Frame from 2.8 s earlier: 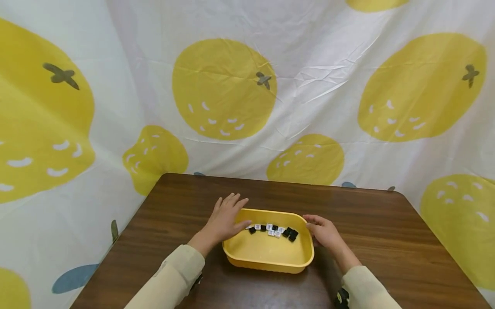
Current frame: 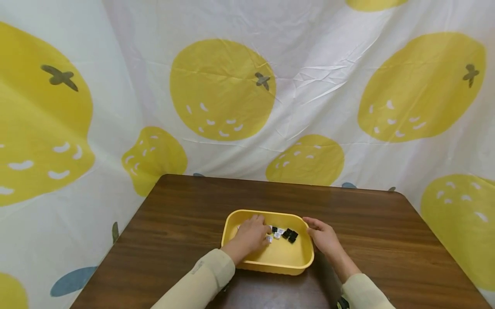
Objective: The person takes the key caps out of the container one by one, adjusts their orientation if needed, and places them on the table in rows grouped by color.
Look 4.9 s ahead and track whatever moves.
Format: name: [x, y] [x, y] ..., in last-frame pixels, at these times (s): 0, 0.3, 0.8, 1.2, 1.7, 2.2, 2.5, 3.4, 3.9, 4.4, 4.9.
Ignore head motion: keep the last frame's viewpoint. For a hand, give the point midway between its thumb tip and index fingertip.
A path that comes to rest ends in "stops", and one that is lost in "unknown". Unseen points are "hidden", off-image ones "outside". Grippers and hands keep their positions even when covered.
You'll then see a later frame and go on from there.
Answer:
white key cap: [269, 239] [269, 240] [271, 241] [271, 241] [270, 236] [273, 231] [272, 232] [268, 226] [249, 207] [218, 208] [216, 220]
left hand: [272, 234] [272, 235] [272, 237] [272, 237] [272, 231] [274, 228] [272, 229] [273, 222] [254, 206] [224, 206] [222, 217]

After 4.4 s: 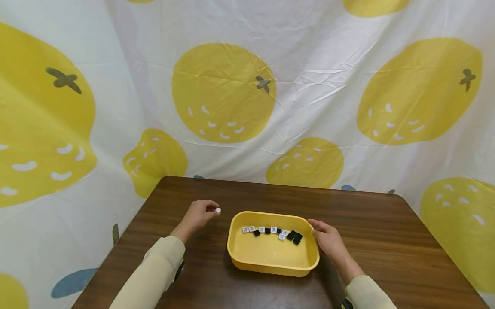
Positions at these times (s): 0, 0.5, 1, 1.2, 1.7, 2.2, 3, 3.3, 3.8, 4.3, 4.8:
white key cap: [218, 210] [216, 222] [215, 225] stops
left hand: [224, 208] [222, 219] [221, 222] [221, 222] [221, 219] [244, 205] [283, 232] [282, 236] [282, 239] [280, 232] [280, 227]

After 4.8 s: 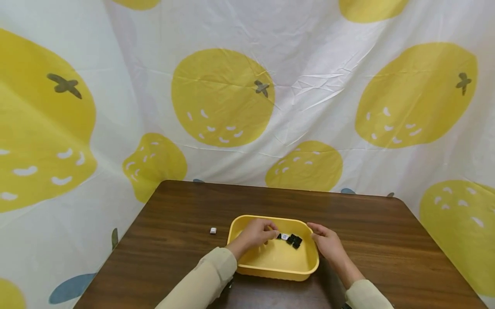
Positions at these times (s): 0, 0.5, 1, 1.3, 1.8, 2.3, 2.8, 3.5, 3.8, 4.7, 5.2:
white key cap: [277, 233] [272, 232] [254, 211] [228, 208] [208, 220] [206, 230] stops
left hand: [279, 231] [275, 228] [258, 208] [234, 206] [213, 218] [211, 227] [212, 226] [214, 220] [226, 208] [273, 228] [274, 234]

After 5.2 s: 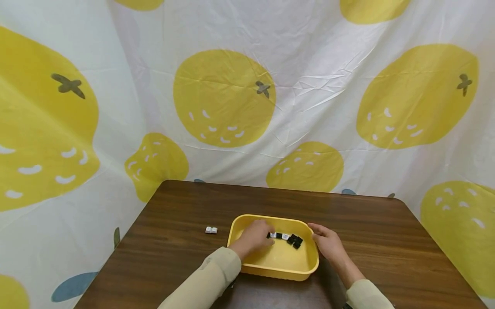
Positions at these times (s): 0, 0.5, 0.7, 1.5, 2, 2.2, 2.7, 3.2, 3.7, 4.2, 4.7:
white key cap: [273, 235] [273, 240] [273, 241] [278, 237] [275, 236] [275, 235] [275, 232] [271, 230] [260, 220] [239, 211] [212, 213]
left hand: [275, 234] [274, 237] [275, 237] [278, 234] [276, 233] [276, 232] [276, 229] [274, 226] [265, 216] [244, 209] [218, 210]

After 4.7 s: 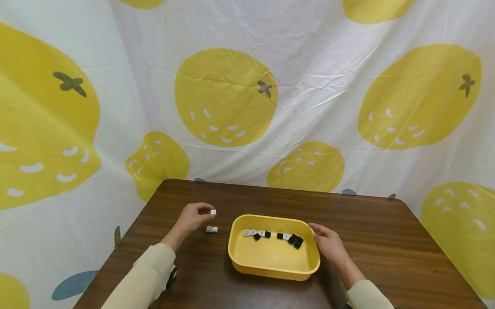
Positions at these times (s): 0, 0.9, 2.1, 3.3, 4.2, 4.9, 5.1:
white key cap: [213, 212] [201, 227] stops
left hand: [218, 210] [207, 224] [210, 222] [266, 225] [265, 233] stops

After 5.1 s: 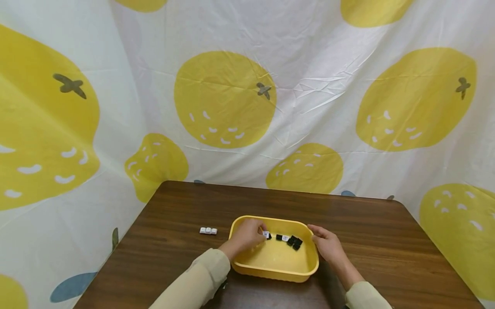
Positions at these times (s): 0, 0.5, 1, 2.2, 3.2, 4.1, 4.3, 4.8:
white key cap: [265, 233] [264, 228] [264, 226] [226, 210] [194, 226] [198, 230] stops
left hand: [267, 232] [266, 226] [268, 221] [232, 207] [202, 223] [204, 227] [204, 227] [206, 221]

